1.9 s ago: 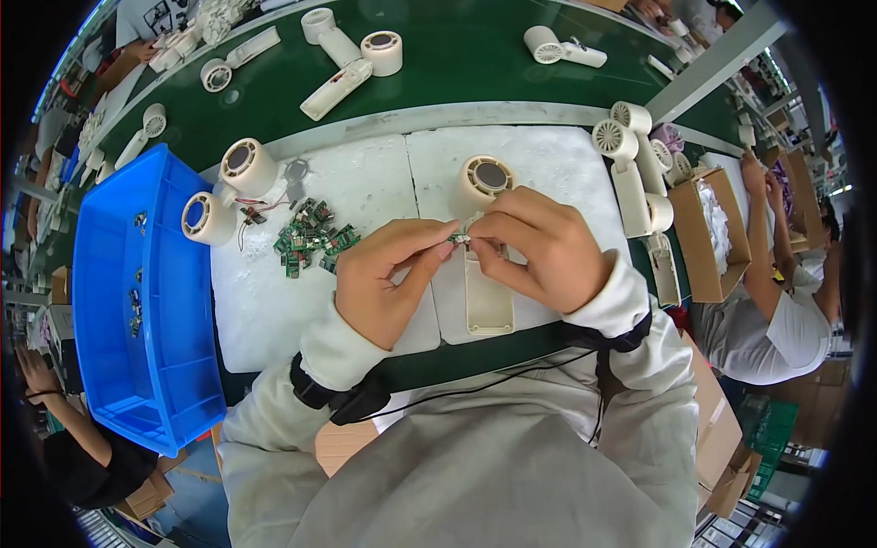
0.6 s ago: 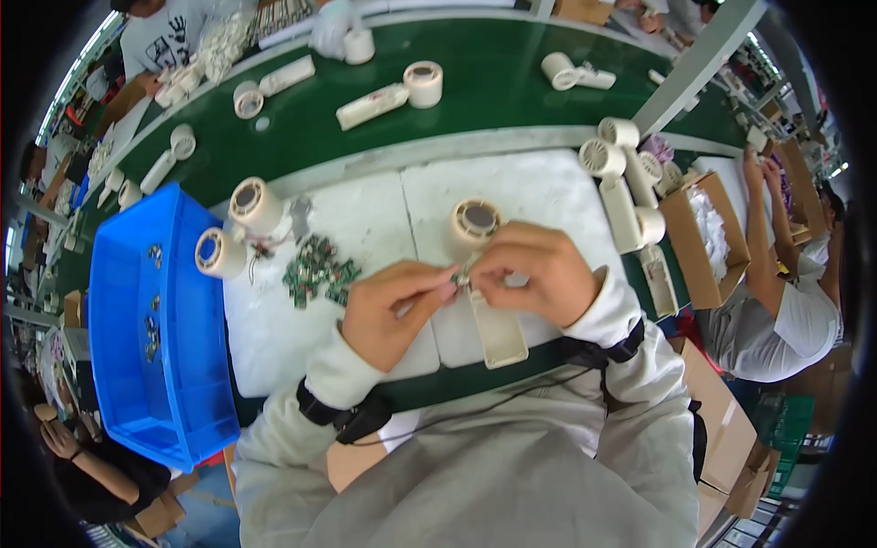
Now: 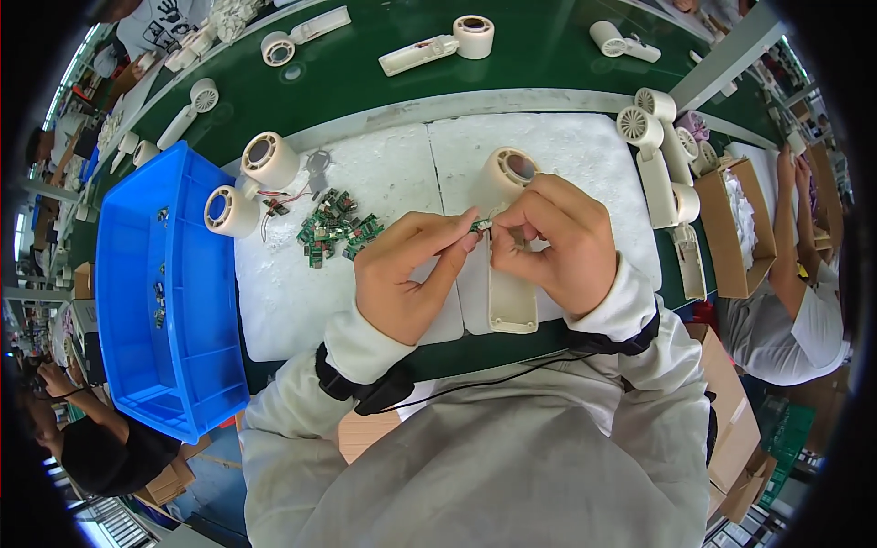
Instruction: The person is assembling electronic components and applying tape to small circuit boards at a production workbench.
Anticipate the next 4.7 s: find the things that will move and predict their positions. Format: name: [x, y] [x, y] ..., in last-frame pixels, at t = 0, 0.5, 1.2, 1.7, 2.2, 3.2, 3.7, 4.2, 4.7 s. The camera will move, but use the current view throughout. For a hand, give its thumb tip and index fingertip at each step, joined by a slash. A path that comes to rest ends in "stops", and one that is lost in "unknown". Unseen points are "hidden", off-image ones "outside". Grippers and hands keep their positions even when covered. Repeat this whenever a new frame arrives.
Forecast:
cream handheld fan housing: [511, 236] [494, 232] [512, 180] [606, 94] [662, 44] stops
cream handheld fan housing: [441, 47] [441, 47] [441, 47] [441, 47] [460, 202] [527, 222] [509, 186] [484, 206] [463, 234]
small green circuit board: [481, 225] [480, 224] [511, 148] hidden hidden hidden hidden hidden hidden
small green circuit board: hidden hidden hidden [323, 228] [314, 214] [438, 199] [456, 277] [429, 226] [443, 222]
left hand: [460, 249]/[476, 214] [460, 249]/[476, 210] [370, 220]/[347, 163] [337, 236]/[328, 208] [317, 227]/[312, 207] [407, 218]/[415, 200] [463, 292]/[449, 275] [434, 251]/[431, 218] [439, 237]/[447, 206]
right hand: [505, 236]/[510, 229] [494, 237]/[500, 231] [539, 151]/[525, 151] [557, 21]/[578, 13] [513, 180]/[491, 129] [497, 234]/[483, 217] [469, 244]/[460, 228] [460, 230]/[462, 216] [489, 232]/[484, 220]

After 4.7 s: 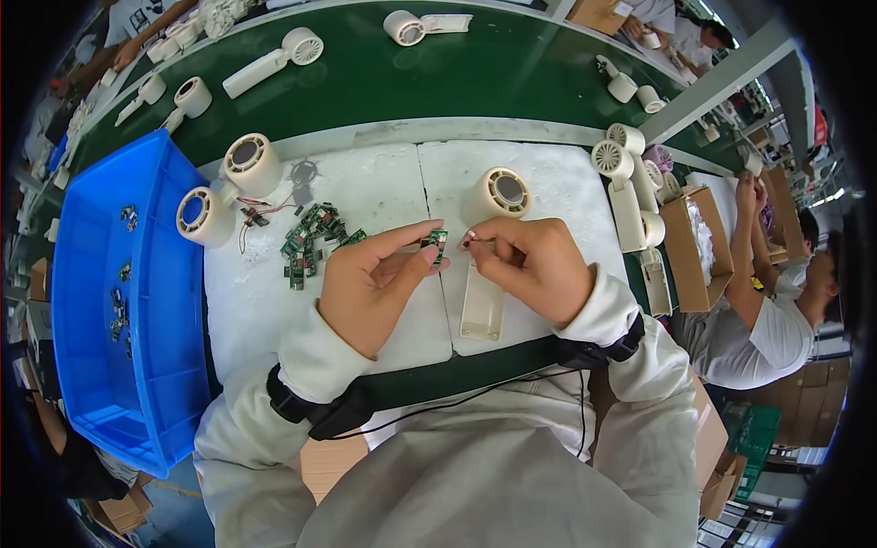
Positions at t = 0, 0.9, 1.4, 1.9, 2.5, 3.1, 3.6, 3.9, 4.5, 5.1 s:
cream handheld fan housing: [491, 249] [498, 277] [504, 275] [500, 276] [497, 272] [496, 273] [478, 278] [465, 269] [458, 260] [572, 82]
small green circuit board: [434, 242] [460, 286] [464, 280] [462, 279] [471, 264] [471, 261] [461, 251] [452, 242] [438, 233] hidden
left hand: [431, 257]/[438, 227] [451, 297]/[466, 277] [448, 291]/[463, 271] [444, 290]/[457, 269] [449, 282]/[469, 251] [454, 281]/[470, 245] [441, 275]/[456, 233] [435, 270]/[448, 229] [420, 256]/[426, 205] [338, 215]/[329, 196]
right hand: [478, 254]/[473, 242] [482, 289]/[481, 274] [484, 293]/[482, 274] [489, 299]/[478, 284] [503, 276]/[499, 262] [498, 266]/[498, 254] [481, 263]/[484, 252] [461, 263]/[467, 250] [470, 239]/[468, 225] [573, 60]/[574, 58]

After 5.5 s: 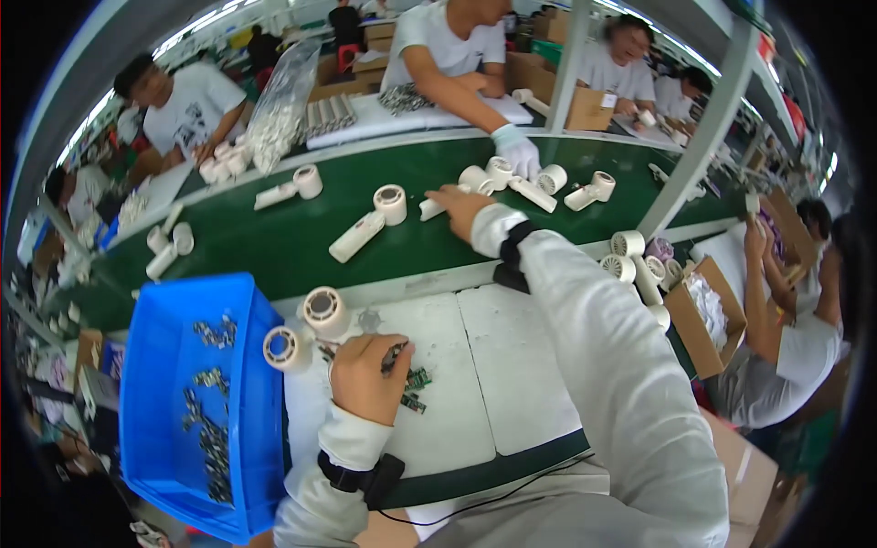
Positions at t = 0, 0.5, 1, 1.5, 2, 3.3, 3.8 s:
cream handheld fan housing: [456, 192] [534, 271] [578, 400] [576, 406] [573, 394] [579, 399] [579, 406]
small green circuit board: [392, 356] [381, 357] [492, 378] [539, 414] [532, 399] [543, 400] [549, 407]
left hand: [407, 351]/[399, 342] [393, 352]/[399, 334] [485, 387]/[503, 365] [532, 425]/[545, 410] [529, 415]/[536, 395] [534, 410]/[549, 388] [533, 415]/[549, 397]
right hand: [451, 216]/[431, 192] [522, 298]/[510, 288] [581, 448]/[564, 439] [555, 423]/[545, 405] [554, 401]/[554, 386] [557, 420]/[555, 407] [559, 421]/[559, 410]

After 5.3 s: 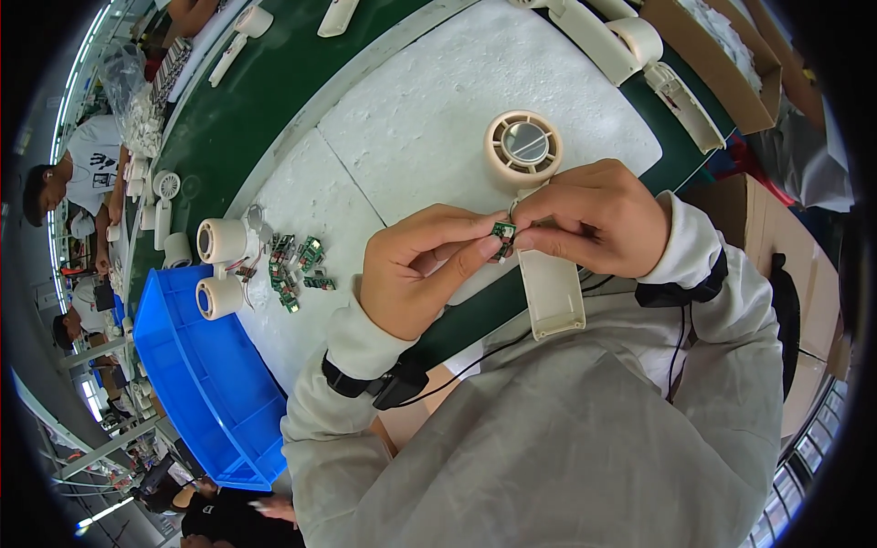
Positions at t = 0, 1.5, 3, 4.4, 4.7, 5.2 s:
cream handheld fan housing: [537, 219] [546, 237] [548, 242] [536, 205] [524, 197] [505, 183]
small green circuit board: [503, 233] [510, 250] [511, 249] [496, 206] [482, 217] [469, 188]
left hand: [485, 252]/[501, 218] [494, 263]/[513, 237] [489, 266]/[510, 237] [479, 232]/[485, 185] [475, 239]/[480, 193] [465, 213]/[466, 176]
right hand: [528, 245]/[520, 228] [539, 265]/[539, 249] [544, 262]/[539, 250] [518, 235]/[511, 207] [507, 236]/[493, 213] [493, 191]/[493, 173]

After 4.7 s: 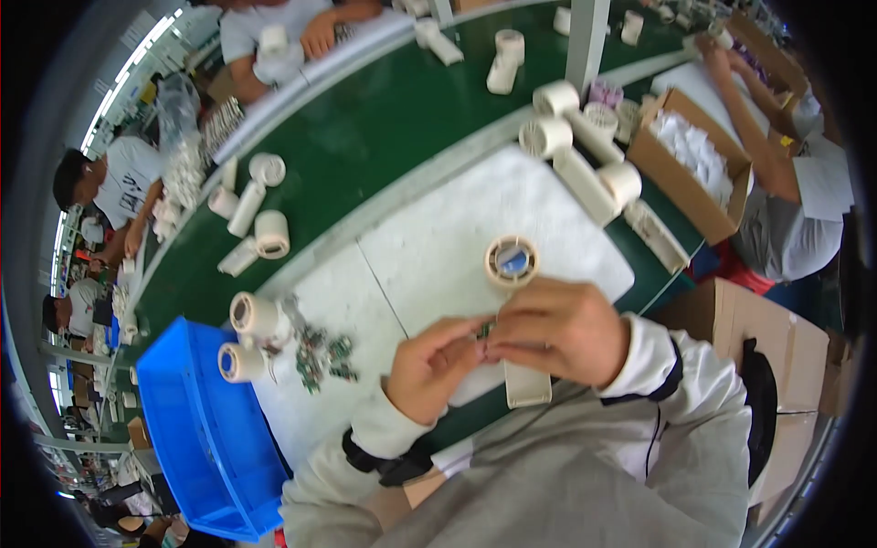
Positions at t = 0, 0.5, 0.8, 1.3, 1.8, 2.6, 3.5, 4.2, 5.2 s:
cream handheld fan housing: [519, 318] [505, 300] [504, 291] [512, 287] [527, 288] [525, 286] [455, 45] stops
cream handheld fan housing: [504, 62] [504, 62] [504, 62] [504, 62] [504, 62] [504, 62] [504, 62] hidden [523, 65]
small green circuit board: [484, 333] [475, 307] [476, 292] [484, 286] [499, 289] [490, 283] [457, 72] hidden hidden
left hand: [478, 349]/[485, 313] [472, 328]/[475, 299] [466, 319]/[467, 291] [464, 316]/[467, 290] [470, 322]/[477, 294] [462, 322]/[462, 292] [359, 357]/[354, 343] [389, 363]/[382, 347] [387, 354]/[387, 337]
right hand: [504, 348]/[495, 329] [496, 313]/[497, 299] [495, 304]/[499, 293] [489, 311]/[488, 301] [504, 310]/[497, 300] [481, 317]/[479, 307] [497, 46]/[503, 44] [557, 75]/[544, 52] [585, 49]/[577, 33]

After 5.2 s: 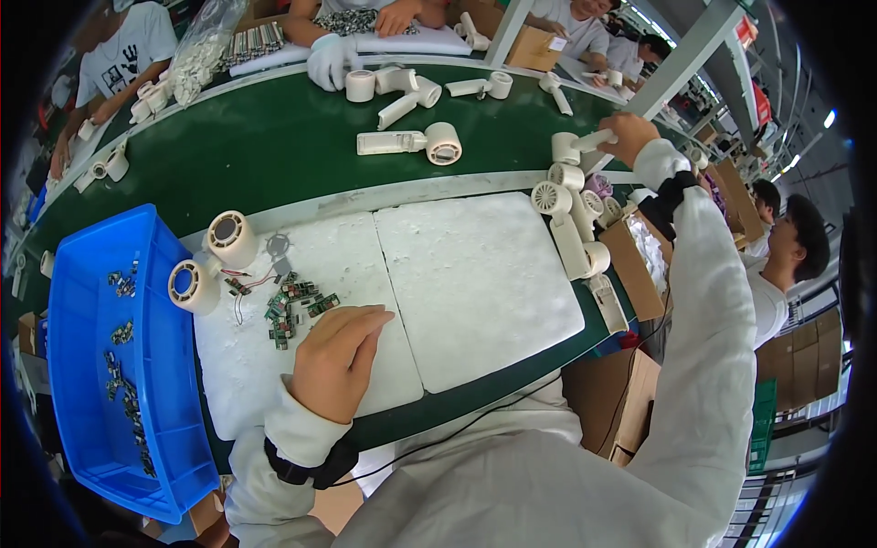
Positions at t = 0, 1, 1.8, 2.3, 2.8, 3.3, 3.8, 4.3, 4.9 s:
cream handheld fan housing: [580, 145] [508, 310] [495, 312] [483, 313] [486, 320] [477, 331] [478, 330] [480, 329] [489, 331]
small green circuit board: hidden [399, 330] [485, 371] [438, 313] [447, 307] [442, 327] [443, 326] [437, 316] [456, 315]
left hand: [373, 334]/[383, 317] [401, 343]/[406, 325] [476, 377]/[489, 361] [439, 328]/[445, 306] [442, 323]/[450, 300] [449, 334]/[452, 314] [444, 335]/[449, 317] [446, 330]/[443, 302] [445, 330]/[457, 303]
right hand: [601, 148]/[600, 134] [488, 337]/[479, 319] [473, 322]/[469, 310] [475, 324]/[467, 311] [480, 318]/[475, 306] [470, 335]/[466, 322] [469, 335]/[466, 323] [468, 329]/[469, 316] [479, 325]/[477, 313]

